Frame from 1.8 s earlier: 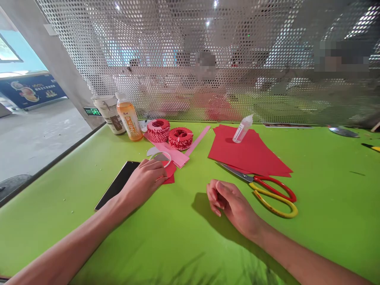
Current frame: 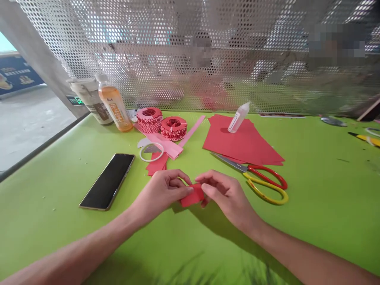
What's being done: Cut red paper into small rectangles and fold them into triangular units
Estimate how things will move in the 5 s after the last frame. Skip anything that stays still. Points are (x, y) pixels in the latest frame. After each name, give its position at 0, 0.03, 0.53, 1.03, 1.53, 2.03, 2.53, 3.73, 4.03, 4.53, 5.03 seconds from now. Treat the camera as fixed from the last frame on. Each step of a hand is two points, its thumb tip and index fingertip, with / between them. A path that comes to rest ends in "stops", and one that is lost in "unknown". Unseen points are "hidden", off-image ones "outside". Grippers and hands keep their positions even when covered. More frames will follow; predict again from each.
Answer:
left hand: (196, 191)/(192, 188) (195, 191)/(191, 188) (193, 190)/(192, 195) (193, 190)/(191, 194) (190, 186)/(190, 194) (185, 184)/(186, 192) (182, 192)/(187, 198) (194, 192)/(195, 192) (199, 193)/(196, 189) (200, 191)/(197, 190) (198, 191)/(196, 196)
right hand: (194, 190)/(193, 190) (192, 191)/(193, 188) (187, 195)/(194, 187) (187, 194)/(194, 188) (193, 186)/(193, 185) (206, 176)/(211, 186) (199, 188)/(205, 200) (197, 186)/(199, 191) (201, 193)/(197, 197) (192, 192)/(195, 194) (193, 193)/(198, 193)

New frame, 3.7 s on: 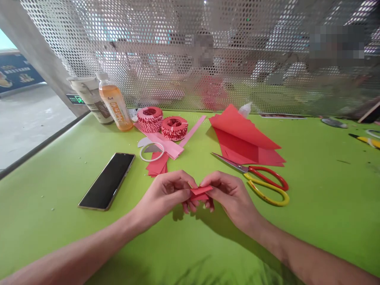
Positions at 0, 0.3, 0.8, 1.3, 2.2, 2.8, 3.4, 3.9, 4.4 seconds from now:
small red paper rectangle: (200, 194) (200, 199) (196, 197) (196, 196) (195, 200) (197, 198) (198, 216) hidden hidden
left hand: (195, 193)/(196, 193) (201, 194)/(197, 190) (201, 192)/(198, 190) (199, 192)/(196, 197) (194, 197)/(193, 207) (192, 196)/(194, 203) (191, 212)/(197, 221) unknown
right hand: (198, 187)/(200, 191) (202, 194)/(198, 198) (193, 193)/(196, 195) (193, 193)/(198, 194) (194, 193)/(195, 203) (200, 189)/(204, 197) (193, 211)/(209, 221) unknown

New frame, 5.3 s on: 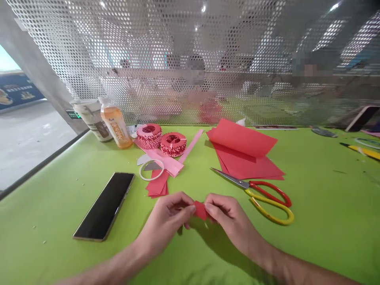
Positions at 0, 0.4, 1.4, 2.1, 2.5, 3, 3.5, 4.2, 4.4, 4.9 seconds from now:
small red paper rectangle: (201, 211) (200, 216) (197, 208) (198, 213) (197, 217) (195, 211) (201, 213) (195, 212) (195, 215) (193, 216)
left hand: (198, 209)/(195, 212) (201, 213)/(193, 205) (193, 207)/(189, 195) (197, 213)/(196, 216) (191, 216)/(195, 222) (189, 209)/(191, 213) (198, 212)/(200, 218) (197, 216)/(197, 219) (196, 214)/(197, 222) (193, 214)/(196, 222)
right hand: (198, 203)/(212, 222) (194, 221)/(196, 213) (194, 209)/(204, 204) (200, 208)/(198, 210) (200, 210)/(205, 220) (197, 204)/(206, 215) (189, 218)/(209, 229) (193, 212)/(205, 219) (193, 212)/(206, 220) (200, 211)/(202, 224)

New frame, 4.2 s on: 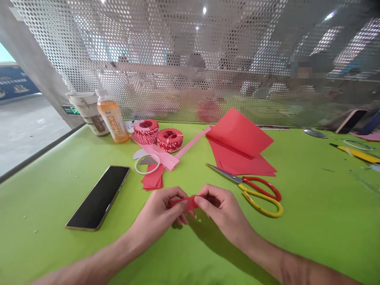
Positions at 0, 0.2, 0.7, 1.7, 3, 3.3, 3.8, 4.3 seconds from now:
small red paper rectangle: (189, 203) (189, 206) (187, 207) (187, 215) (188, 220) (191, 224) (190, 219) (192, 215)
left hand: (191, 207)/(190, 210) (189, 205)/(190, 212) (186, 205)/(189, 212) (192, 204)/(191, 216) (185, 211)/(190, 219) (188, 216)/(191, 226) (184, 209)/(186, 218) (191, 210)/(188, 212)
right hand: (187, 203)/(198, 210) (187, 203)/(199, 211) (194, 203)/(194, 214) (181, 210)/(191, 220) (184, 216)/(201, 223) (193, 220)/(202, 227) (192, 214)/(199, 221) (189, 213)/(196, 221)

